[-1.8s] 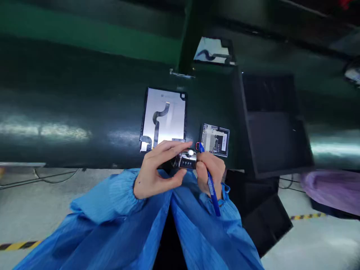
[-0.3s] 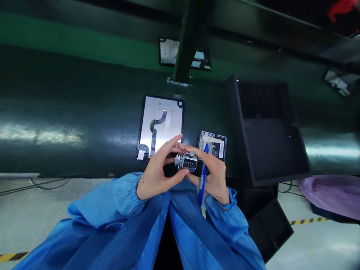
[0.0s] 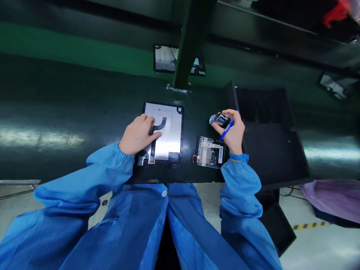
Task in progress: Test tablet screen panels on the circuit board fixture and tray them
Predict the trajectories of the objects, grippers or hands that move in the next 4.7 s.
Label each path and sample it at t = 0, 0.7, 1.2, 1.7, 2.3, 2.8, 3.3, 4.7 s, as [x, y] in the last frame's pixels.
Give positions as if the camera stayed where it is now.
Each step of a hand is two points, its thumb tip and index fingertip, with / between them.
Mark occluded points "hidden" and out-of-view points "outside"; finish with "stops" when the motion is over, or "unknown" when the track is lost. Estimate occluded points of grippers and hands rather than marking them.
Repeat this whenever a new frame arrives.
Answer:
blue pen: [227, 130] [202, 165] [209, 162] [205, 165] [200, 162] [193, 164] [228, 161] [220, 163]
tablet screen panel: [161, 134] [161, 134] [161, 134] [161, 134] [161, 134] [161, 134] [182, 130] [152, 119]
left hand: [158, 133]/[154, 123] [183, 158]/[186, 151] [185, 155]/[187, 152] [183, 153]/[185, 152] [185, 153]/[186, 153] [137, 148]/[128, 129] [180, 124]/[185, 123] [131, 108]/[135, 113]
right hand: [214, 125]/[223, 113] [183, 155]/[193, 157] [201, 153]/[201, 145] [198, 155]/[198, 147] [192, 152]/[194, 145] [177, 171]/[185, 142] [218, 156]/[214, 122] [213, 151]/[210, 151]

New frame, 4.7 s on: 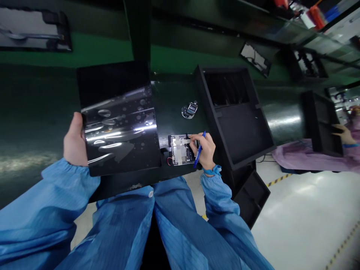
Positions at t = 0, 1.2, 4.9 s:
blue pen: [200, 150] [165, 165] [309, 265]
tablet screen panel: [119, 119] [137, 125] hidden
empty black foam tray: [235, 114] [235, 114] [305, 185]
clear protective film: [119, 119] [135, 125] hidden
left hand: [83, 111]/[95, 115] [96, 114]/[126, 119] unknown
right hand: [192, 140]/[189, 141] [155, 150]/[147, 145] [299, 246]/[292, 241]

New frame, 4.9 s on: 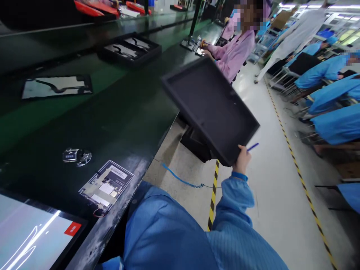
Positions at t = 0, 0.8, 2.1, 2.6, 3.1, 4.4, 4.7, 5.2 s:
blue pen: [249, 149] [218, 149] [39, 172] hidden hidden outside outside outside
tablet screen panel: hidden [10, 247] [38, 248] [44, 247] [40, 247] [51, 249] [41, 252] [43, 247]
empty black foam tray: [211, 109] [203, 150] hidden hidden hidden hidden hidden hidden
clear protective film: hidden [10, 247] [14, 264] outside outside hidden outside [15, 244]
right hand: [239, 145]/[235, 146] [197, 138]/[190, 139] outside/[19, 178] unknown

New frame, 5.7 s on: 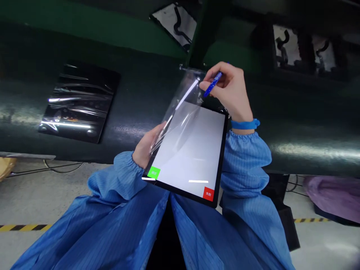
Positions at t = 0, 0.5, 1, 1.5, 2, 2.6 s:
blue pen: [213, 85] [222, 79] [305, 99] [194, 151] [230, 151] [230, 146]
tablet screen panel: [187, 146] [188, 147] [183, 123] [183, 125] [166, 125] [166, 125]
clear protective film: [176, 120] [176, 84] [184, 122] [184, 125] [167, 125] [167, 125]
right hand: [197, 84]/[205, 83] [206, 78]/[216, 77] [277, 79]/[270, 97] [184, 145]/[176, 144] [223, 141]/[218, 139] [223, 137]/[218, 136]

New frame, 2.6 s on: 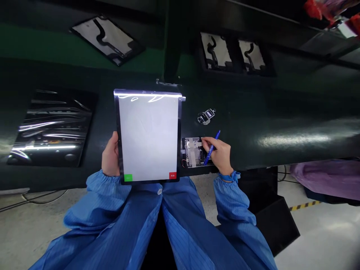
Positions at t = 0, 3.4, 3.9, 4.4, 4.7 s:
blue pen: [212, 148] hidden hidden [248, 151] [204, 156]
tablet screen panel: [149, 137] [205, 48] [197, 48] stops
tablet screen panel: [53, 127] [53, 127] [53, 127] [78, 126] [125, 129]
black foam tray with two panels: [235, 54] hidden hidden [272, 131] [272, 131]
left hand: [118, 133]/[131, 129] [202, 53]/[208, 53] [139, 7]/[135, 9] [75, 135]/[48, 125] [139, 149]/[116, 127]

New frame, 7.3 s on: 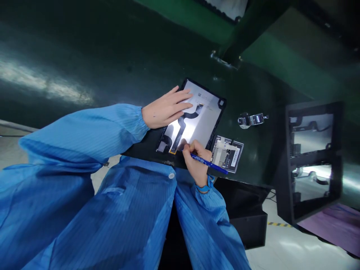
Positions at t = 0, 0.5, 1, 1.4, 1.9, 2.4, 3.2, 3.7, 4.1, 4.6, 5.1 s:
blue pen: [209, 164] [212, 121] [264, 166] [263, 168] [239, 163] [238, 161] [236, 160] [238, 161] [238, 161] [227, 156] [216, 159]
left hand: [184, 115]/[194, 110] [185, 129]/[192, 117] [224, 155]/[227, 154] [214, 156]/[219, 155] [208, 150]/[209, 150] [208, 150]/[208, 150] [210, 150]/[211, 149] [209, 150]/[209, 149] [209, 150]/[209, 150] [207, 149]/[208, 150] [167, 131]/[163, 115]
right hand: [187, 145]/[193, 157] [203, 110]/[206, 102] [230, 149]/[236, 147] [243, 147]/[248, 149] [229, 147]/[232, 150] [229, 147]/[230, 149] [227, 147]/[229, 149] [228, 147]/[229, 149] [227, 147]/[230, 149] [214, 149]/[222, 144] [198, 162]/[213, 136]

